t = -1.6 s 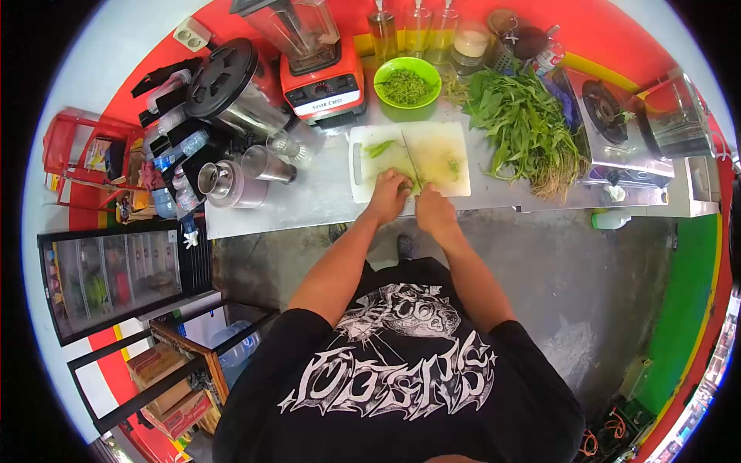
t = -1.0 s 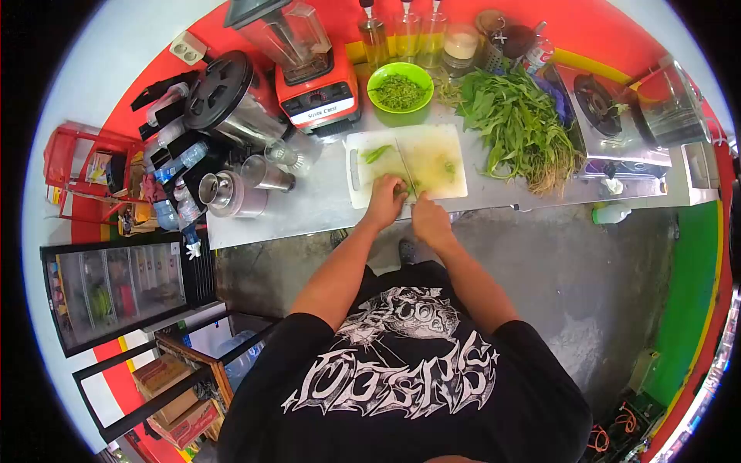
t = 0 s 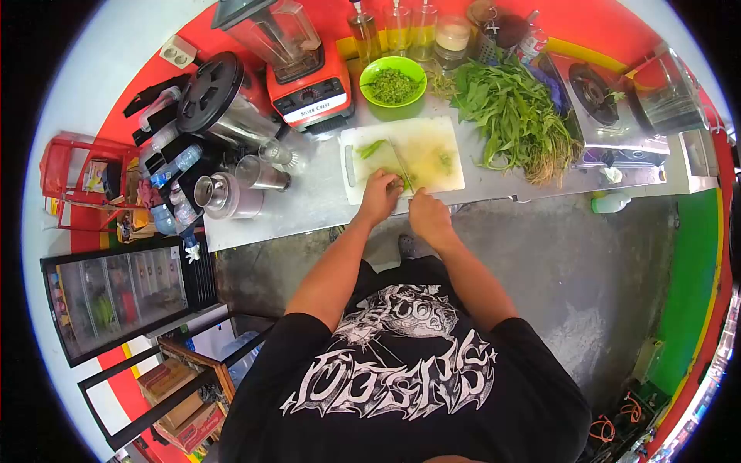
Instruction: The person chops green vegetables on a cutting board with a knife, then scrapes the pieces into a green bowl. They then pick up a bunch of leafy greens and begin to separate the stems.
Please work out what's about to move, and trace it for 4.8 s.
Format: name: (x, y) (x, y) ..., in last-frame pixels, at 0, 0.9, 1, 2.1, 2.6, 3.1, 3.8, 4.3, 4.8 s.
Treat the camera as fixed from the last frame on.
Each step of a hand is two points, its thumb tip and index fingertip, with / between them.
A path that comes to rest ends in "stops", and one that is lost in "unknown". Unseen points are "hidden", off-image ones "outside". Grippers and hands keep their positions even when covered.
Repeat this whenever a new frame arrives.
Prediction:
kitchen knife: (404, 169) (396, 161) (397, 164) (405, 159) (430, 153) (411, 162) (414, 158) (410, 158) (410, 163)
right hand: (411, 199)/(423, 197) (407, 196)/(421, 190) (405, 196)/(419, 191) (412, 192)/(425, 189) (429, 183)/(441, 184) (421, 189)/(432, 192) (421, 189)/(433, 192) (425, 192)/(432, 187) (424, 198)/(431, 191)

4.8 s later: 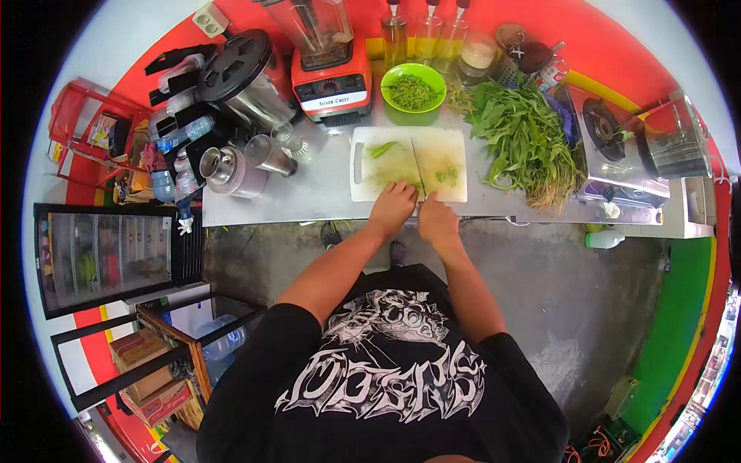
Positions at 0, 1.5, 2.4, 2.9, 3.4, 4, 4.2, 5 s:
kitchen knife: (418, 169) (413, 168) (410, 171) (409, 172) (435, 166) (429, 165) (423, 168) (418, 161)
left hand: (407, 202)/(412, 195) (391, 205)/(408, 188) (386, 207)/(407, 188) (380, 184)/(389, 172) (394, 182)/(398, 180) (407, 184)/(412, 179) (414, 184)/(417, 180) (406, 184)/(415, 180)
right hand: (426, 205)/(434, 200) (417, 200)/(429, 197) (412, 204)/(426, 203) (417, 201)/(429, 200) (440, 194)/(451, 196) (434, 195)/(444, 197) (428, 200)/(438, 201) (422, 199)/(433, 196)

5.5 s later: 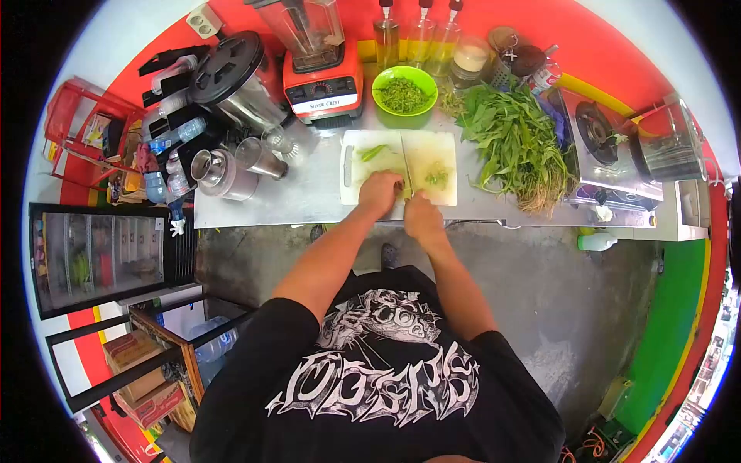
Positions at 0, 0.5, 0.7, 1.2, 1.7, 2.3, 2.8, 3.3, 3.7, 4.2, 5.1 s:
kitchen knife: (408, 166) (405, 164) (405, 167) (403, 163) (400, 164) (399, 166) (396, 163) (396, 167) (395, 169) (391, 163) (390, 171)
small green vegetable piece: (405, 191) (402, 187) (398, 189) (396, 189) (395, 189) (395, 192) (397, 190) (395, 192) (394, 195) stops
left hand: (395, 187)/(400, 184) (395, 185)/(397, 183) (392, 186)/(388, 182) (393, 186)/(384, 181) (393, 189)/(379, 180) (393, 187)/(383, 184) (394, 188)/(389, 189) (389, 190)/(390, 188) (388, 188)/(392, 186) (386, 190)/(389, 187) (384, 192)/(360, 166)
right hand: (407, 199)/(419, 196) (408, 200)/(418, 196) (405, 198)/(417, 196) (408, 197)/(417, 193) (406, 203)/(414, 197) (406, 205)/(413, 198) (406, 200)/(414, 194) (404, 205)/(412, 199) (402, 205)/(412, 200) (396, 199)/(408, 196) (393, 203)/(405, 199)

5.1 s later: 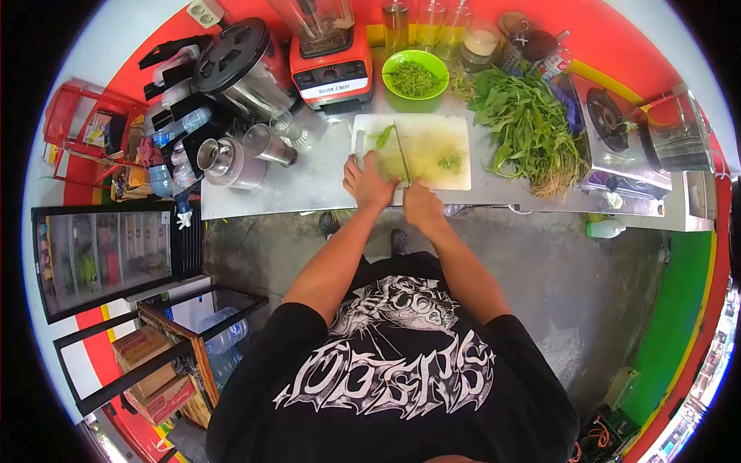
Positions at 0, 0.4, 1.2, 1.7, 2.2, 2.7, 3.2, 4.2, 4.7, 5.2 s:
kitchen knife: (403, 155) (402, 156) (400, 154) (400, 155) (399, 156) (397, 155) (396, 153) (396, 157) (395, 153) (438, 150)
right hand: (406, 188)/(418, 184) (409, 187)/(418, 183) (409, 188)/(416, 180) (406, 186)/(416, 181) (406, 188)/(413, 185) (406, 189)/(415, 184) (406, 189)/(414, 182) (404, 193)/(412, 187) (400, 188)/(411, 186) (434, 180)/(445, 182)

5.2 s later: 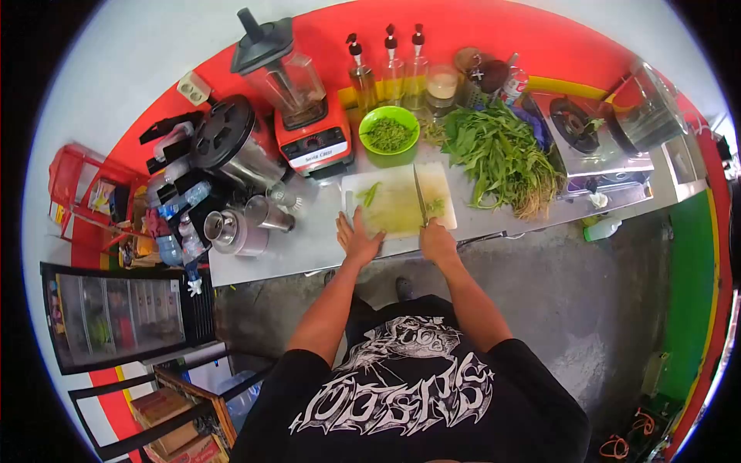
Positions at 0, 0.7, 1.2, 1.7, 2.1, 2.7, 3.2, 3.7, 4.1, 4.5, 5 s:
long green vegetable strips: (369, 196) (407, 216) (406, 219) (406, 220) (405, 217) (402, 218) (402, 218) (411, 220) (406, 222) stops
left hand: (383, 231)/(356, 203) (383, 239)/(396, 222) (382, 239)/(393, 224) (388, 226)/(387, 222) (388, 225)/(386, 220) (386, 228)/(388, 224) (386, 216)/(390, 206) (389, 233)/(408, 217) (392, 224)/(403, 218) stops
right hand: (421, 226)/(432, 225) (436, 224)/(446, 226) (429, 227)/(438, 226) (438, 237)/(441, 233) (437, 231)/(441, 227) (432, 229)/(438, 221) (427, 234)/(433, 228) (422, 233)/(431, 228) (419, 231)/(430, 231) stops

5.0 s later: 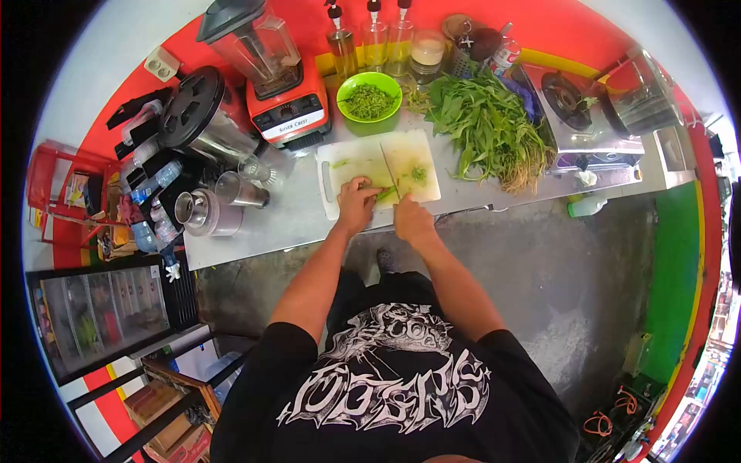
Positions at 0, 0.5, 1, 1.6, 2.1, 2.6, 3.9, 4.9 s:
kitchen knife: (390, 171) (388, 170) (387, 168) (385, 171) (382, 168) (380, 172) (375, 170) (378, 180)
right hand: (395, 203)/(407, 201) (392, 205)/(405, 202) (391, 200)/(404, 196) (387, 203)/(401, 202) (388, 201)/(402, 198) (391, 209)/(400, 203) (388, 206)/(398, 200) (381, 211)/(394, 208)

